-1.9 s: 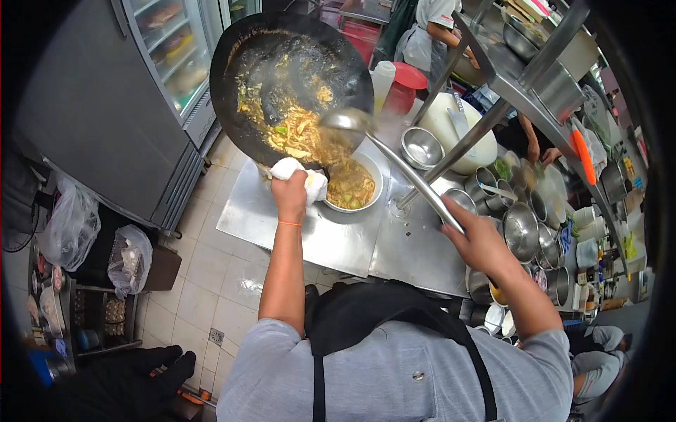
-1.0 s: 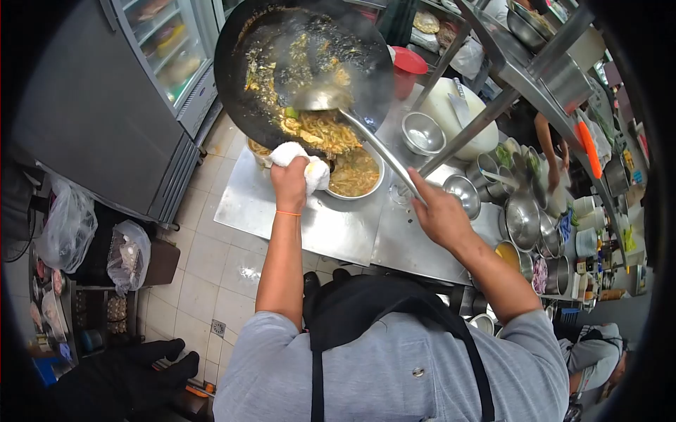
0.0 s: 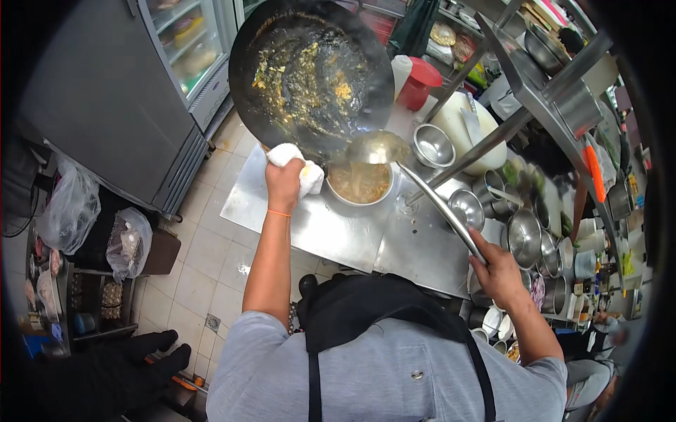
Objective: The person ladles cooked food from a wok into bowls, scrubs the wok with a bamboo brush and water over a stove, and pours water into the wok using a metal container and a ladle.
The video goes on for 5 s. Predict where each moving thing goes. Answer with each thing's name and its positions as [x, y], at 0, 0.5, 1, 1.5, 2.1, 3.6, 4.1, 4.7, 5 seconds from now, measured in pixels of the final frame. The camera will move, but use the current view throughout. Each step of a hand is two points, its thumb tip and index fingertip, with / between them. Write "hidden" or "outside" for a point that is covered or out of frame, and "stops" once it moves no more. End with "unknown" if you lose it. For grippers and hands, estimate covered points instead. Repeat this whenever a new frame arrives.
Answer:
black wok: [312, 79] [307, 68] [324, 78] [327, 74] [323, 72] [237, 188] outside outside outside
long steel ladle: [415, 178] [367, 86] [342, 44] [338, 64] [384, 94] [316, 206] outside hidden outside
white cloth: [298, 167] [295, 152] [312, 167] [309, 165] [311, 164] [258, 338] outside outside outside
left hand: [300, 160]/[298, 157] [298, 147]/[297, 145] [312, 158]/[311, 155] [311, 156]/[309, 153] [312, 158]/[312, 152] [242, 326]/[250, 313] outside outside outside
right hand: [473, 254]/[471, 222] [416, 165]/[415, 132] [389, 122]/[387, 90] [396, 155]/[394, 120] [425, 178]/[423, 143] [437, 246]/[429, 218] [327, 382]/[296, 387] outside outside

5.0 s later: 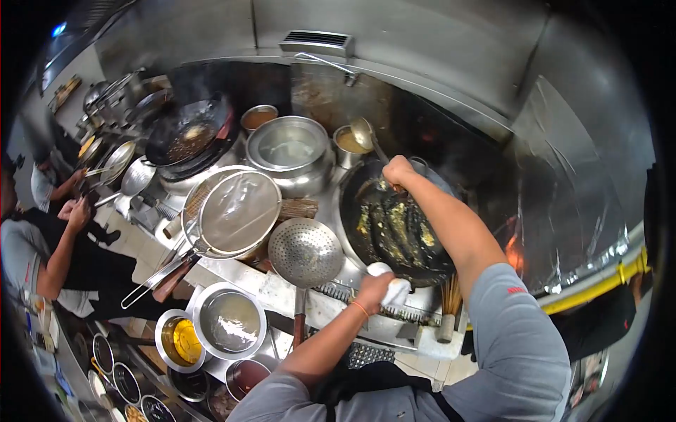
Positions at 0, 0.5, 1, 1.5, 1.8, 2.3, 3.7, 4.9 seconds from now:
long steel ladle: [378, 151] [374, 142] [353, 130] [339, 162] [407, 208] [400, 170] [389, 151] [438, 260]
white cloth: [391, 286] [371, 301] [322, 309] [335, 351] [378, 350] [341, 373] [272, 326] [419, 313]
left hand: [393, 271]/[395, 277] [378, 287]/[377, 290] [325, 305]/[308, 299] [337, 342]/[343, 343] [372, 339]/[382, 336] [341, 367]/[348, 361] [275, 322]/[274, 308] [415, 299]/[433, 298]
right hand: [385, 174]/[387, 179] [373, 141]/[383, 141] [369, 157]/[372, 158] [366, 166]/[357, 173] [452, 218]/[439, 224] [428, 212]/[430, 211] [423, 202]/[422, 191] [442, 291]/[446, 297]

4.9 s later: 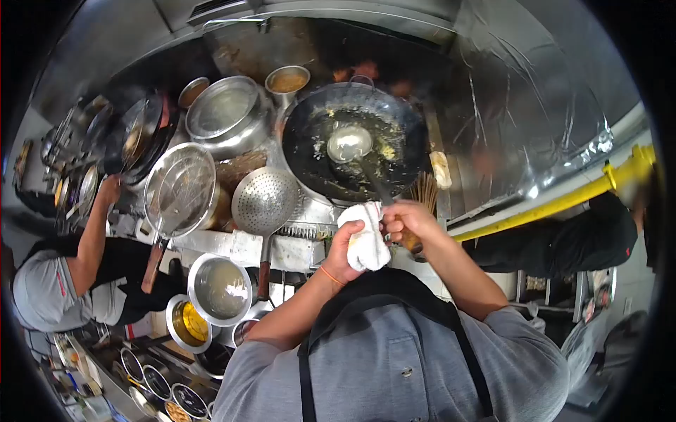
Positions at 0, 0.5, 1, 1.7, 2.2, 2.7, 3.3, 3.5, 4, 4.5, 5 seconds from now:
long steel ladle: [372, 176] [359, 165] [343, 172] [343, 179] [337, 157] [325, 191] [320, 162] [322, 168] [269, 184] [265, 202] [264, 209]
white cloth: [364, 236] [349, 199] [314, 204] [312, 216] [317, 193] [297, 253] [318, 209] [318, 220] [293, 253] [301, 257] [345, 200]
bamboo wok brush: [423, 196] [425, 209] [365, 155] [337, 150] [392, 140] [385, 149] [397, 139] [371, 145] [324, 127] [322, 148] [344, 167]
left hand: [355, 223]/[377, 218] [340, 186]/[366, 190] [310, 186]/[335, 190] [308, 197]/[329, 200] [320, 182]/[330, 188] [297, 263]/[291, 254] [312, 222]/[304, 213] [317, 219]/[304, 215] [302, 255]/[293, 245] [303, 253]/[292, 247] [340, 191]/[350, 196]
right hand: [385, 208]/[391, 215] [427, 242]/[435, 236] [394, 148]/[390, 134] [369, 137]/[369, 133] [410, 141]/[414, 132] [401, 140]/[399, 134] [408, 145]/[406, 136] [404, 150]/[403, 139] [339, 139]/[342, 139] [346, 151]/[340, 142] [366, 162]/[366, 156]

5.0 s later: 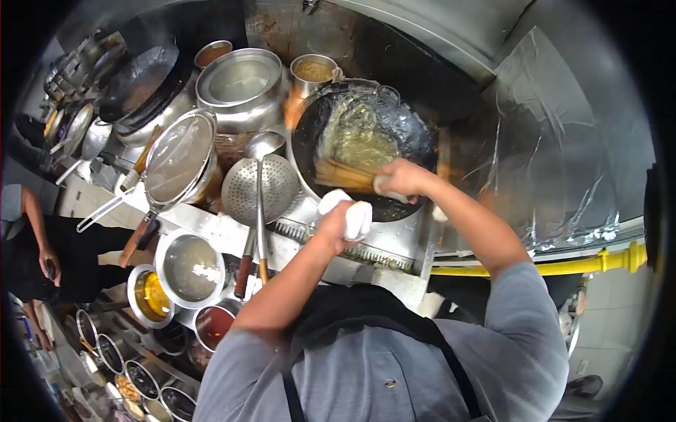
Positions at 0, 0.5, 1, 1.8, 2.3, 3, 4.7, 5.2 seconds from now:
white cloth: [350, 214] [362, 219] [361, 218] [359, 219] [360, 220] [342, 236] outside outside
bamboo wok brush: [356, 178] [337, 127] [363, 160] [395, 124] [423, 189] [451, 167] hidden hidden
left hand: [348, 204]/[356, 212] [358, 212]/[359, 217] [358, 212]/[358, 220] [358, 211]/[360, 218] [359, 209]/[363, 215] [341, 226]/[348, 230] outside outside
right hand: [383, 182]/[383, 175] [347, 142]/[346, 140] [384, 160]/[383, 153] [410, 134]/[410, 128] [441, 201]/[438, 187] [475, 184]/[477, 164] [353, 318]/[350, 314] unknown

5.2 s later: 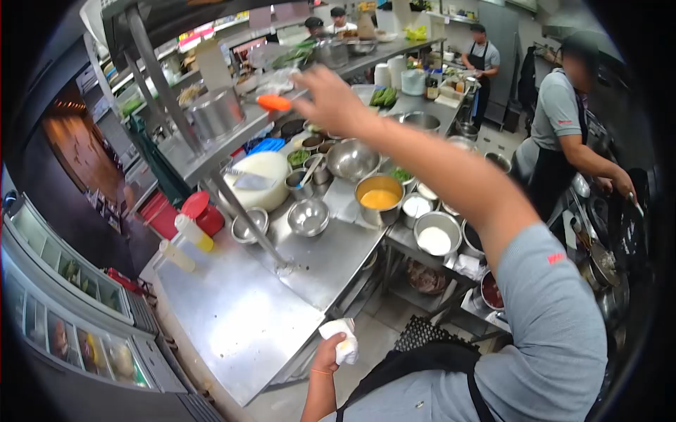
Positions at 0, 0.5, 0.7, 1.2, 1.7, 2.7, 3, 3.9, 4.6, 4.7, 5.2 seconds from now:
white cloth: [341, 340] [348, 348] [371, 330] [507, 358] [509, 400] [502, 400] [504, 395] [492, 401] [476, 359] [467, 352] [355, 336]
orange-handled gas lighter: [272, 102] [289, 110] [430, 193] outside outside outside outside outside [538, 359] [528, 338] [274, 103]
left hand: [344, 335]/[348, 328] [350, 344]/[354, 338] [371, 324]/[377, 328] [512, 356]/[509, 363] [516, 395]/[514, 403] [508, 400]/[505, 405] [512, 392]/[508, 399] [501, 402]/[496, 406] [480, 360]/[481, 360] [474, 352]/[477, 350] [361, 333]/[364, 322]
right hand: [296, 107]/[296, 81] [307, 131]/[301, 116] [440, 217]/[441, 197] outside outside outside outside outside [535, 375]/[545, 359] [529, 351]/[540, 333] [292, 110]/[289, 103]

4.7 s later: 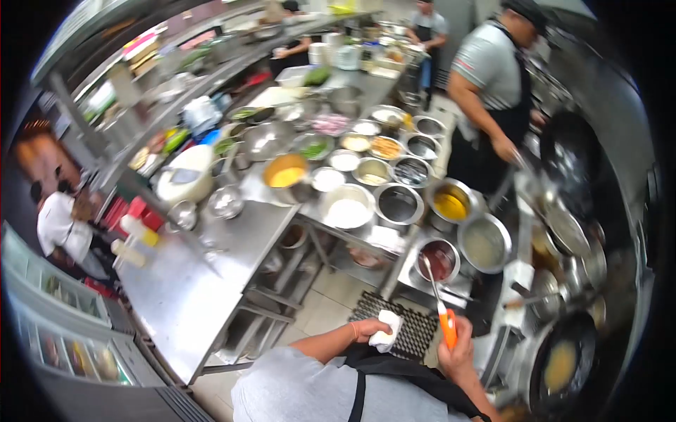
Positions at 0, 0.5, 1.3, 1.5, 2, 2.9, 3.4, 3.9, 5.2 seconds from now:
white cloth: [387, 330] [255, 309] [390, 287] [508, 308] [547, 347] [547, 353] stops
bamboo wok brush: [510, 416] [510, 416] [510, 416] [510, 416] [510, 416] [592, 382] [572, 345] [567, 376] [577, 360]
orange-handled gas lighter: [445, 320] [161, 108] hidden hidden hidden hidden hidden hidden hidden
left hand: [393, 331]/[399, 329] [257, 306]/[264, 296] [397, 278]/[406, 290] [515, 302]/[511, 311] [555, 339]/[552, 349] [553, 351]/[546, 355] stops
right hand: [448, 335]/[458, 315] [174, 111]/[174, 105] [505, 391]/[509, 393] [503, 359]/[505, 357] outside [568, 408]/[577, 405] [574, 359]/[576, 354] [568, 389]/[569, 385] [571, 378]/[572, 373]

